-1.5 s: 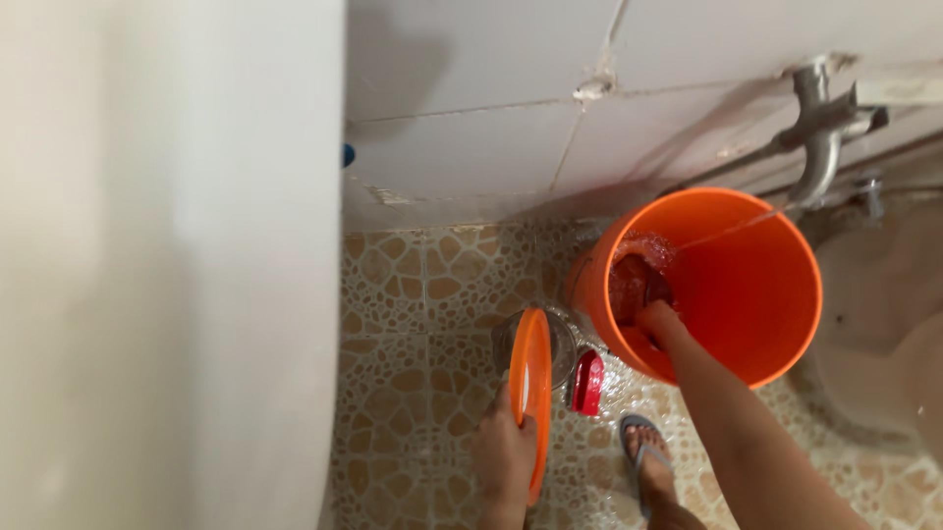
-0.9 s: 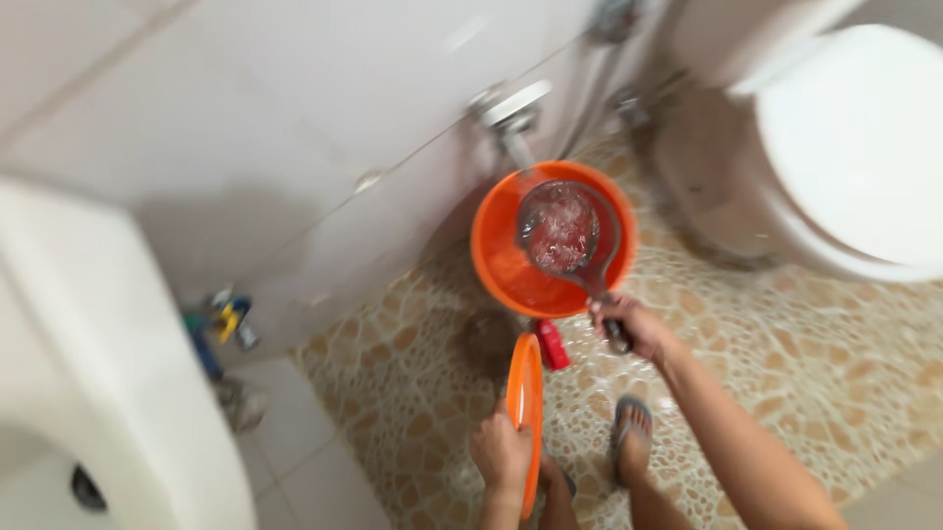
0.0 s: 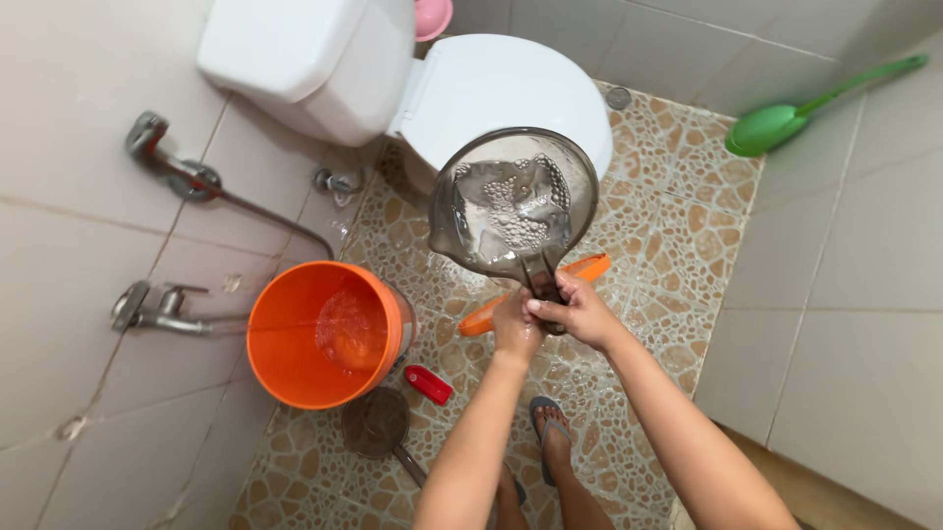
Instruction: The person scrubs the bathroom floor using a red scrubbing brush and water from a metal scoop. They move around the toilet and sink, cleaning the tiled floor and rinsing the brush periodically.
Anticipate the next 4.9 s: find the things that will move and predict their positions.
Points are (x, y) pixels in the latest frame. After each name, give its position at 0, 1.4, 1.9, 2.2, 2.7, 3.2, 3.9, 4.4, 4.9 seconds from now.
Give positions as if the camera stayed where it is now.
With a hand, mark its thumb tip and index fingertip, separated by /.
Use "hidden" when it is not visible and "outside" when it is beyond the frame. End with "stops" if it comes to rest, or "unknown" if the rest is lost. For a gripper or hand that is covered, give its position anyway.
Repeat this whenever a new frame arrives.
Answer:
orange bucket lid: (533, 296) (521, 335) (527, 297) (497, 334) (428, 378) (398, 390) (406, 393) (476, 332) (575, 275)
translucent gray water scoop: (514, 203) (516, 256) (550, 187) (502, 215) (312, 296) (354, 280) (285, 301) (415, 219) (518, 174)
left hand: (536, 295)/(540, 296) (481, 299)/(493, 299) (516, 324)/(506, 302) (494, 370)/(473, 341) (430, 413)/(407, 389) (399, 417)/(390, 404) (407, 408)/(393, 393) (472, 361)/(463, 348) (566, 307)/(545, 283)
right hand: (532, 307)/(530, 292) (517, 321)/(513, 305) (572, 264)/(573, 254) (522, 283)/(516, 274) (363, 321)/(360, 310) (382, 308)/(385, 306) (340, 327)/(334, 325) (478, 329)/(463, 311) (556, 305)/(547, 279)

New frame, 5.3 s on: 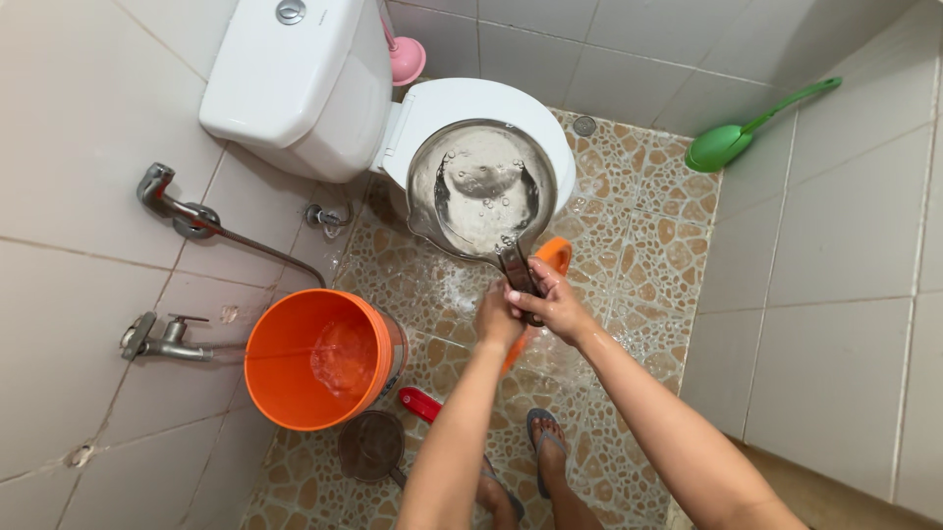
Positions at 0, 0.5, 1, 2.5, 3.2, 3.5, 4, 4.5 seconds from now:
orange bucket lid: (536, 302) (535, 322) (515, 339) (653, 300) (910, 292) (874, 294) (798, 369) (857, 515)
translucent gray water scoop: (482, 191) (474, 237) (493, 238) outside outside outside stops
left hand: (522, 299)/(517, 290) (489, 297)/(490, 301) (499, 300)/(497, 310) (611, 300)/(610, 278) (865, 278)/(859, 267) (842, 286)/(840, 266) (784, 361)/(771, 329) (846, 493)/(848, 461)
right hand: (511, 297)/(507, 271) (503, 320)/(498, 300) (498, 298)/(500, 292) outside outside outside outside outside

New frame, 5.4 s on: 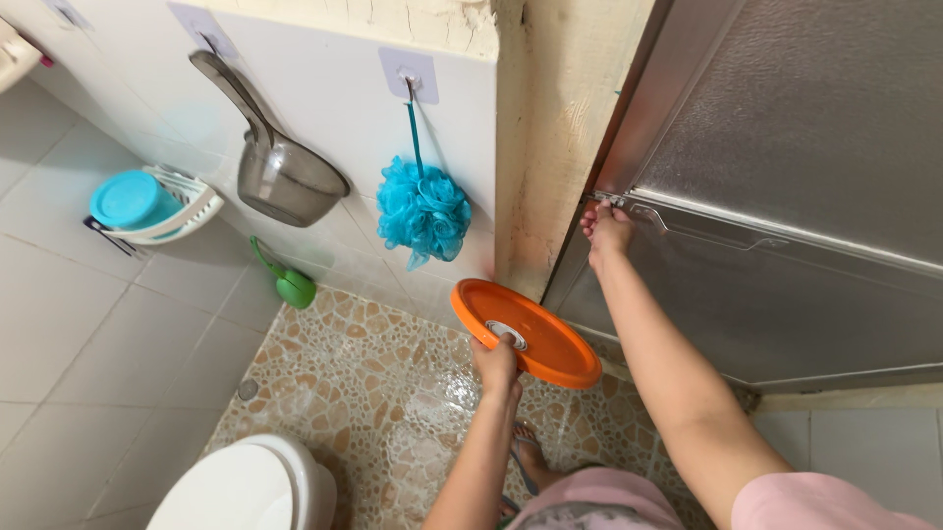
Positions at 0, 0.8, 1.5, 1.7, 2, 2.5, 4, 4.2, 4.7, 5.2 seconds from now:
orange bucket lid: (526, 333) (507, 331) (530, 395) (529, 405) (526, 401) (547, 403) (683, 370) (666, 373) (636, 371) (637, 344)
gray metal door: (788, 236) (786, 252) (816, 443) outside outside stops
left hand: (510, 336)/(490, 326) (495, 335)/(476, 319) (526, 396)/(510, 377) (532, 406)/(511, 383) (540, 405)/(512, 384) (561, 408)/(532, 389) (633, 349)/(617, 362) (616, 369)/(604, 366) (598, 365)/(586, 362) (585, 351)/(585, 351)
right hand: (602, 198)/(594, 207) (637, 229)/(631, 240) (678, 493)/(639, 483) (564, 501)/(564, 487) (535, 474)/(562, 424) (574, 465)/(582, 442) (718, 386)/(708, 368) (702, 386)/(681, 371) (681, 391)/(663, 371) (669, 357)/(667, 346)

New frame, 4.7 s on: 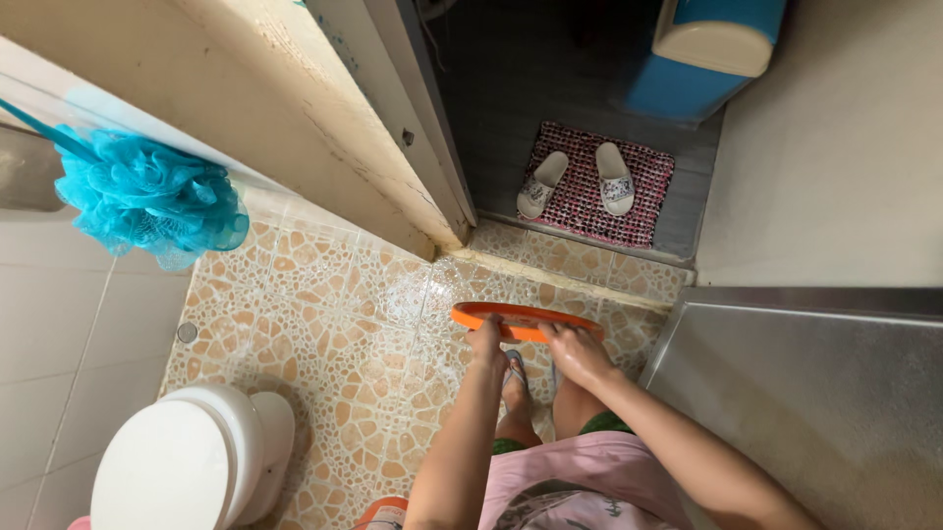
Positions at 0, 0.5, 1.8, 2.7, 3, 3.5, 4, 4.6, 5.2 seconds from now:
orange bucket lid: (528, 321) (523, 287) (507, 245) (497, 245) (494, 236) (491, 237) (495, 229) stops
left hand: (497, 315)/(489, 312) (485, 301)/(491, 300) (501, 254)/(499, 247) (503, 264)/(499, 256) (503, 263)/(501, 257) (508, 259)/(503, 253) (512, 261)/(508, 255) (457, 303)/(460, 298) (395, 358)/(397, 350)
right hand: (559, 342)/(544, 322) (557, 307)/(556, 296) (520, 223)/(523, 218) (493, 236)/(494, 228) (494, 232)/(491, 225) (493, 239)/(486, 222) (511, 244)/(506, 221) (451, 308)/(450, 303) (379, 365)/(381, 357)

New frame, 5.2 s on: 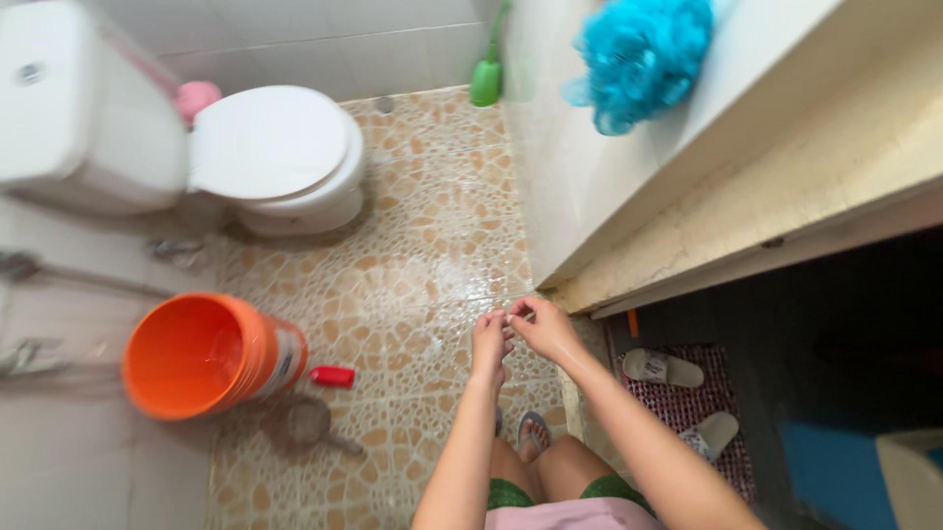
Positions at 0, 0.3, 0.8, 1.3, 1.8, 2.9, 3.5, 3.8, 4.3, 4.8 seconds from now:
gray metal door: hidden outside outside outside outside hidden (493, 439) (493, 439) outside outside
left hand: (502, 317)/(505, 314) (467, 339)/(467, 337) (317, 493)/(314, 490) outside outside (114, 83)/(128, 88) (321, 124)/(328, 131) (416, 175)/(423, 181) (600, 489)/(612, 481) outside
right hand: (512, 319)/(515, 316) (477, 337)/(480, 331) (311, 359)/(319, 352) (147, 370)/(167, 364) (23, 289)/(50, 284) (126, 74)/(135, 70) (315, 113)/(330, 108) (455, 203)/(540, 233) outside outside

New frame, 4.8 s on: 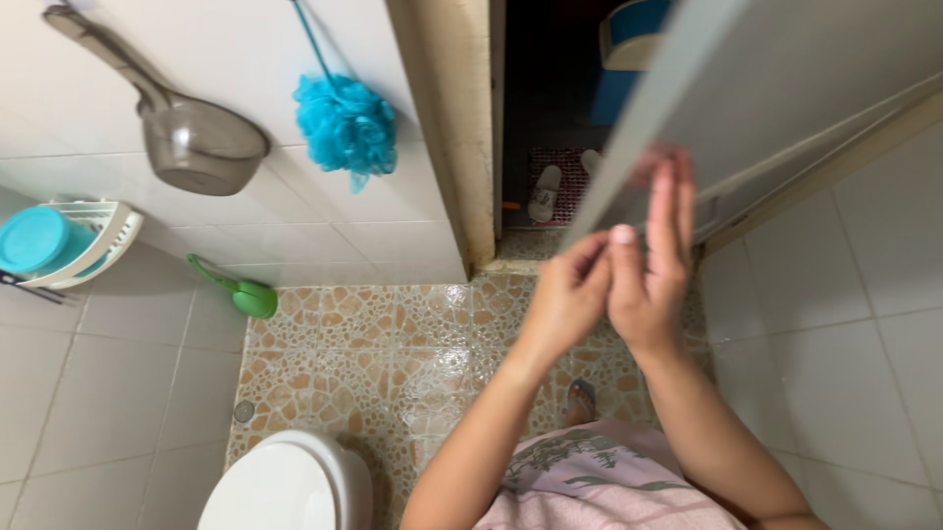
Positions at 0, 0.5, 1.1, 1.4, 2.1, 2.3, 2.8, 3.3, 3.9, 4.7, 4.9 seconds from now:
gray metal door: (759, 132) (732, 98) (707, 77) (702, 60) (720, 37) (721, 30) (719, 28) (729, 25) (733, 22) (725, 26) (725, 26)
left hand: (617, 249)/(624, 234) (576, 141)/(576, 144) (559, 88)/(564, 107) (559, 59)/(564, 80) (580, 31)/(577, 46) (581, 22)/(576, 38) (577, 25)/(572, 49) (584, 21)/(575, 45) (587, 23)/(577, 45) (584, 74)/(576, 88) (559, 161)/(552, 167)
right hand: (627, 226)/(666, 162) (589, 216)/(583, 209) (555, 151)/(545, 158) (557, 125)/(551, 132) (574, 88)/(568, 90) (578, 89)/(568, 86) (578, 80)/(556, 81) (575, 80)/(561, 79) (592, 70)/(568, 68) (572, 99)/(560, 105) (566, 100)/(557, 110)

